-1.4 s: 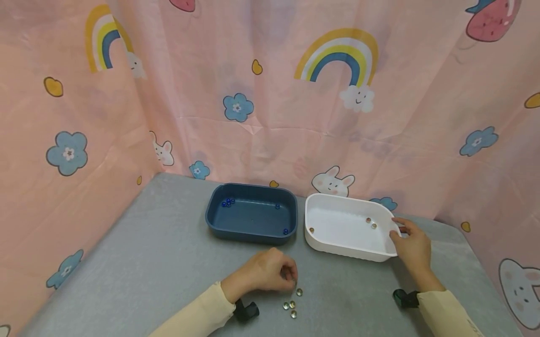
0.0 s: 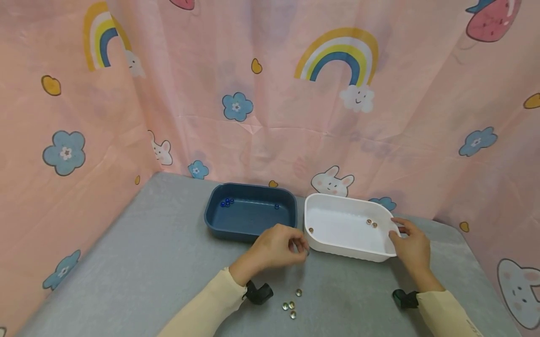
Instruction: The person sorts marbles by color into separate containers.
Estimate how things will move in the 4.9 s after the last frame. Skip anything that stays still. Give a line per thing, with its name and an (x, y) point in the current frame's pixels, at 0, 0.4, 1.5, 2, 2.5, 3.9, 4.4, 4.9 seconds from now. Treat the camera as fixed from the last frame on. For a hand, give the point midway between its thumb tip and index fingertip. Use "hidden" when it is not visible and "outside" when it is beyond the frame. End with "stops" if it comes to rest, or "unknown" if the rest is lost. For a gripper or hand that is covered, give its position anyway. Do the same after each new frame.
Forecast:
amber glass marble: (307, 252) (314, 240) (336, 222) (340, 221) (343, 222) hidden hidden (337, 233)
left hand: (312, 252) (320, 240) (344, 223) (347, 221) (350, 223) (346, 231) (346, 230) (354, 222)

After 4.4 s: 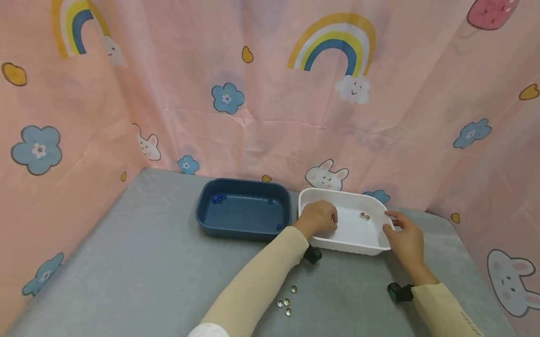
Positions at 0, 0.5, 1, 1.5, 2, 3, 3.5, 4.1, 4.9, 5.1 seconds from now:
amber glass marble: (294, 289) (294, 289) (294, 289) (294, 289) (294, 289) (294, 289) (295, 289) (297, 288) (297, 280) (299, 273)
left hand: (341, 225) (349, 217) (344, 223) (344, 229) (338, 243) (315, 280) (304, 287) (303, 289) (305, 278) (305, 273)

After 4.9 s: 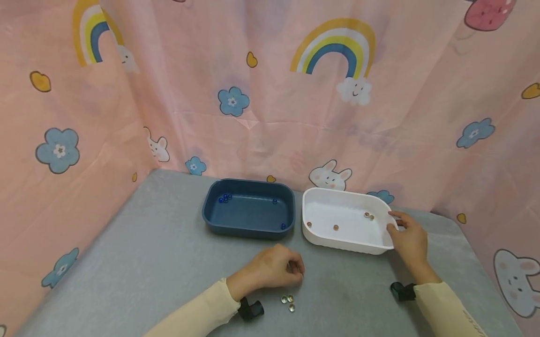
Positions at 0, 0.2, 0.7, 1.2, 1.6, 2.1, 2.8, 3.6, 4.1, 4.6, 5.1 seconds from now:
amber glass marble: (300, 277) (302, 271) (306, 254) (312, 243) (311, 239) (310, 231) (318, 218) (330, 210) (335, 207) (334, 208) (331, 214)
left hand: (308, 275) (308, 270) (314, 253) (317, 243) (317, 240) (316, 231) (324, 219) (338, 211) (342, 209) (342, 210) (339, 216)

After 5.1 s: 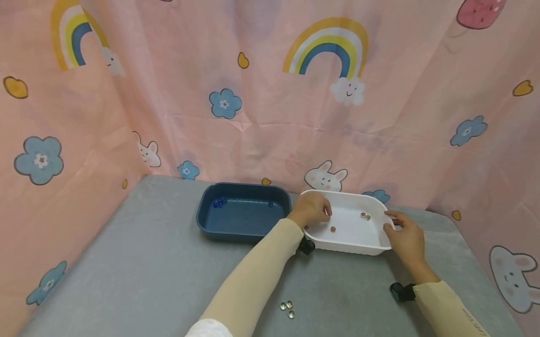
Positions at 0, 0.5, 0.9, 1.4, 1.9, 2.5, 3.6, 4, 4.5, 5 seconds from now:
left hand: (335, 217) (332, 220) (332, 219) (338, 209) (341, 208) (341, 222) (318, 251) (313, 268) (301, 288) (288, 300)

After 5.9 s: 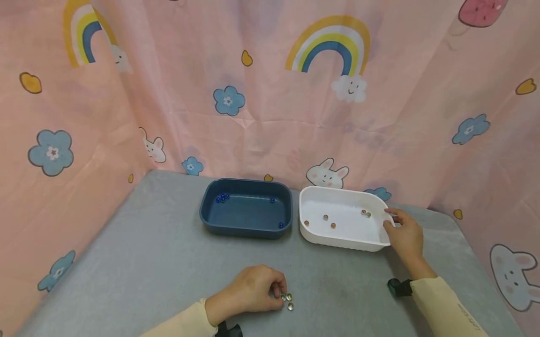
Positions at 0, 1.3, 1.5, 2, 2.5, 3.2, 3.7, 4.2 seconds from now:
amber glass marble: (284, 299) (284, 276) (285, 269) (290, 252) (298, 241) (317, 221) (323, 213) (329, 210)
left hand: (289, 297) (289, 274) (290, 268) (296, 251) (304, 240) (323, 222) (329, 212) (336, 211)

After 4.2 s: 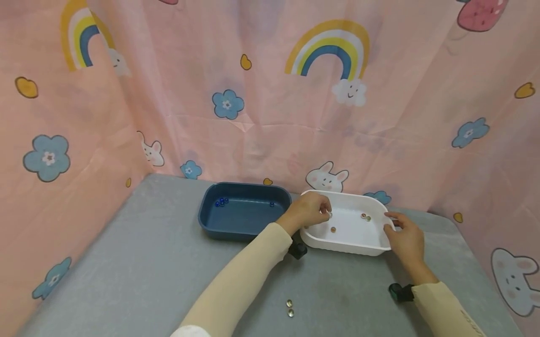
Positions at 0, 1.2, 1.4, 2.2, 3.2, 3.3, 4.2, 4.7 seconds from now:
amber glass marble: (329, 213) hidden hidden hidden (317, 226) stops
left hand: (336, 214) (330, 224) (329, 226) (335, 221) (320, 223) (319, 227) (308, 263) (302, 283)

